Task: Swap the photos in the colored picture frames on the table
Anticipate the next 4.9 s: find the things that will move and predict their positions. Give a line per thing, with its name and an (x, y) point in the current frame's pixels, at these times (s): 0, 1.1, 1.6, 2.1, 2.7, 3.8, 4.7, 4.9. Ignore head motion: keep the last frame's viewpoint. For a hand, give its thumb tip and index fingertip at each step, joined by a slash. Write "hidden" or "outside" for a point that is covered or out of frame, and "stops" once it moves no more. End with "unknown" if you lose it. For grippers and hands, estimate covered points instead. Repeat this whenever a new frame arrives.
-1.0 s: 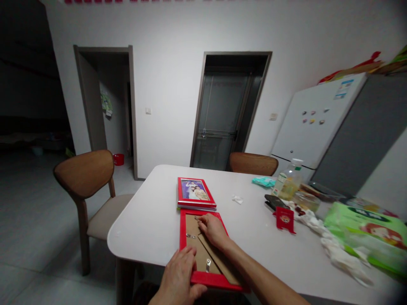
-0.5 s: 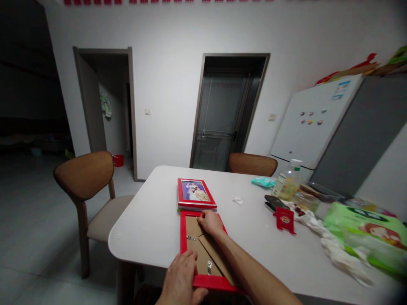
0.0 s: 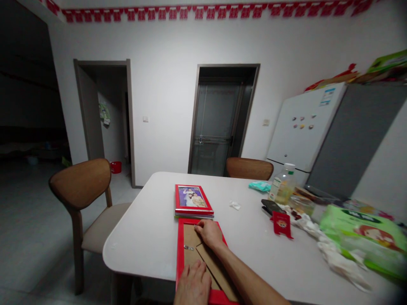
red picture frame with red-dress couple photo: (203, 258) (215, 243) (260, 247) (252, 243) stops
red picture frame: (192, 199) (192, 199) (192, 199) (192, 199) (193, 205) (203, 251) (198, 252) (199, 254)
left hand: outside/(211, 277) (220, 258)/(210, 241) (250, 277)/(242, 246) (240, 269)/(235, 249) (187, 219)/(186, 223) (217, 285)/(224, 275) (188, 274)/(190, 256) (187, 273)/(189, 259)
right hand: (197, 226)/(198, 228) (223, 240)/(219, 233) (268, 231)/(264, 224) (246, 217)/(247, 214) (191, 221)/(187, 216) (220, 247)/(220, 232) (212, 241)/(209, 243) (208, 254)/(200, 248)

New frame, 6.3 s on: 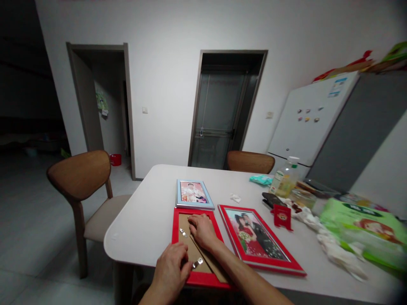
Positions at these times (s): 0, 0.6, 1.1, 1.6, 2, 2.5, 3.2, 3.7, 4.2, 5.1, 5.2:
brown backing board with narrow stand: (198, 243) (199, 243) (191, 232) (149, 236) stops
purple wedding photo with cream back: hidden hidden hidden (200, 243) (202, 240) (191, 224) (178, 241) (179, 240) (171, 227) (207, 241) (204, 241)
left hand: (186, 262)/(191, 260) (185, 263)/(190, 243) (179, 240)/(176, 226) (137, 236)/(137, 228) (166, 247)/(166, 230) (186, 250)/(192, 228) (164, 260)/(161, 242) (172, 270)/(173, 244) (169, 236)/(171, 219) (188, 269)/(189, 245) (189, 270)/(191, 248)
right hand: (192, 226)/(188, 221) (207, 252)/(200, 237) (199, 241)/(194, 224) (219, 240)/(215, 228) (221, 231)/(220, 213) (217, 228)/(218, 210) (221, 239)/(215, 227) (196, 239)/(194, 224) (187, 218)/(189, 204) (218, 230)/(208, 223) (215, 229)/(205, 224)

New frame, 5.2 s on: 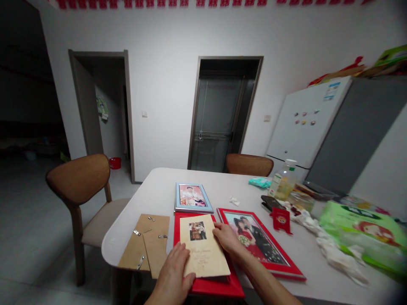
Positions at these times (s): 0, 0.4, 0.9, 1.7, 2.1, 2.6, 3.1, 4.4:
brown backing board with narrow stand: (147, 241) (147, 241) (148, 240) (168, 237) (200, 245) (201, 247) (201, 247) (197, 248)
left hand: (188, 275)/(189, 252) (191, 274)/(192, 257) (156, 277)/(156, 246) (161, 265)/(165, 245) (197, 278)/(200, 256) (203, 298)/(199, 259) (202, 297)/(196, 258) (198, 302)/(194, 260)
right hand: (213, 233)/(204, 227) (211, 231)/(212, 232) (197, 234)/(197, 231) (185, 261)/(176, 239) (222, 271)/(212, 253) (217, 256)/(211, 248) (216, 246)/(216, 250) (188, 245)/(184, 245)

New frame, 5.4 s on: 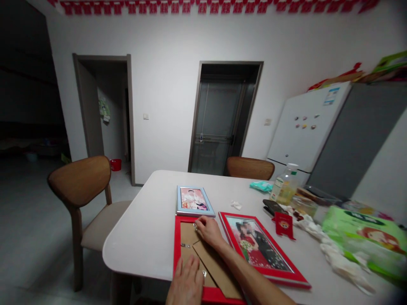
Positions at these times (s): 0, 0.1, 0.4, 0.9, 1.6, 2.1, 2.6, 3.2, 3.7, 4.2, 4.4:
red picture frame: (202, 255) (203, 254) (207, 244) (241, 231) (255, 241) (259, 242) stops
brown backing board with narrow stand: (200, 253) (202, 252) (206, 242) hidden hidden hidden hidden hidden hidden hidden hidden
purple wedding photo with cream back: hidden hidden hidden (241, 229) (254, 239) (258, 241) stops
light blue picture frame: (194, 201) (194, 201) (194, 201) (194, 201) (194, 201) (195, 201) (187, 215) (201, 248) (198, 253) stops
pink wedding photo with cream back: (194, 200) (194, 200) (194, 200) (194, 200) (194, 200) (195, 200) (188, 214) hidden hidden hidden hidden
left hand: outside/(204, 275) (202, 300)/(207, 272) (200, 283)/(201, 251) (230, 242)/(213, 216) (224, 251)/(213, 230) (194, 231)/(188, 224) unknown
right hand: (197, 221)/(196, 226) (208, 221)/(204, 221) (229, 230)/(222, 227) (258, 230)/(253, 218) (249, 225)/(245, 217) (198, 218)/(194, 214) (196, 235)/(191, 223) (218, 238)/(209, 229) (216, 251)/(209, 237) (197, 277)/(192, 274) (195, 272)/(191, 272)

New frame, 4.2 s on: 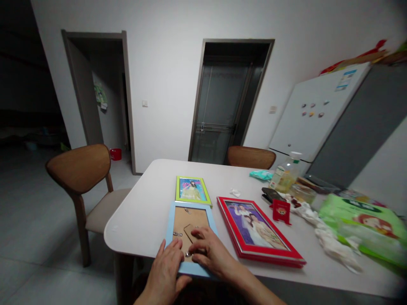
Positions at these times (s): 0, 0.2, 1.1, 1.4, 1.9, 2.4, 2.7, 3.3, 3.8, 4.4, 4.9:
brown backing board with wide stand: (193, 235) (192, 235) (193, 234) (194, 236) (197, 236) (187, 227) (157, 227) (150, 229) (143, 228) stops
pink wedding photo with cream back: hidden hidden hidden hidden hidden hidden (196, 235) (197, 234) (196, 230) (163, 230) (166, 232)
left hand: (183, 275)/(186, 262) (183, 274)/(186, 259) (182, 274)/(186, 246) (183, 276)/(187, 248) (181, 276)/(188, 249) (177, 235)/(173, 221) (148, 228)/(145, 218) (153, 237)/(152, 223) (206, 261)/(210, 232) (149, 241)/(147, 229) (159, 253)/(159, 236)
right hand: (194, 257)/(189, 254) (193, 253)/(189, 252) (187, 215)/(185, 215) (188, 218)/(185, 219) (197, 244)/(195, 233) (190, 232)/(187, 221) (200, 225)/(197, 216) (216, 228)/(215, 208) (211, 219)/(213, 200) (214, 230)/(211, 221) (199, 230)/(196, 216)

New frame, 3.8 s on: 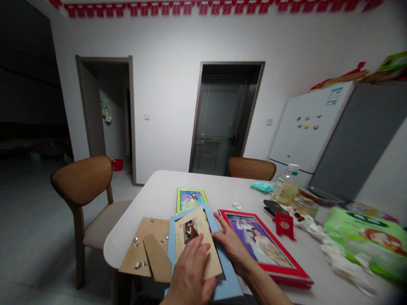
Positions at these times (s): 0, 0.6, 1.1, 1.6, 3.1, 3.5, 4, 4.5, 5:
brown backing board with wide stand: (148, 246) (148, 246) (148, 246) (148, 246) (149, 243) (150, 242) (188, 244) (197, 249) (197, 248)
pink wedding photo with cream back: (197, 246) (164, 245) (166, 248) (173, 223) (197, 251) (199, 252) hidden hidden hidden
left hand: (207, 279)/(211, 247) (150, 256)/(147, 244) (160, 271)/(160, 252) (164, 251)/(168, 232) (150, 283)/(155, 254) (135, 271)/(138, 249) (178, 275)/(182, 254) (194, 291)/(194, 273) (192, 293)/(192, 263)
right hand: (212, 234)/(214, 214) (216, 246)/(212, 236) (201, 246)/(197, 230) (184, 226)/(186, 211) (194, 242)/(193, 233) (149, 270)/(151, 250) (206, 267)/(195, 249) (212, 271)/(204, 255) (212, 242)/(211, 245)

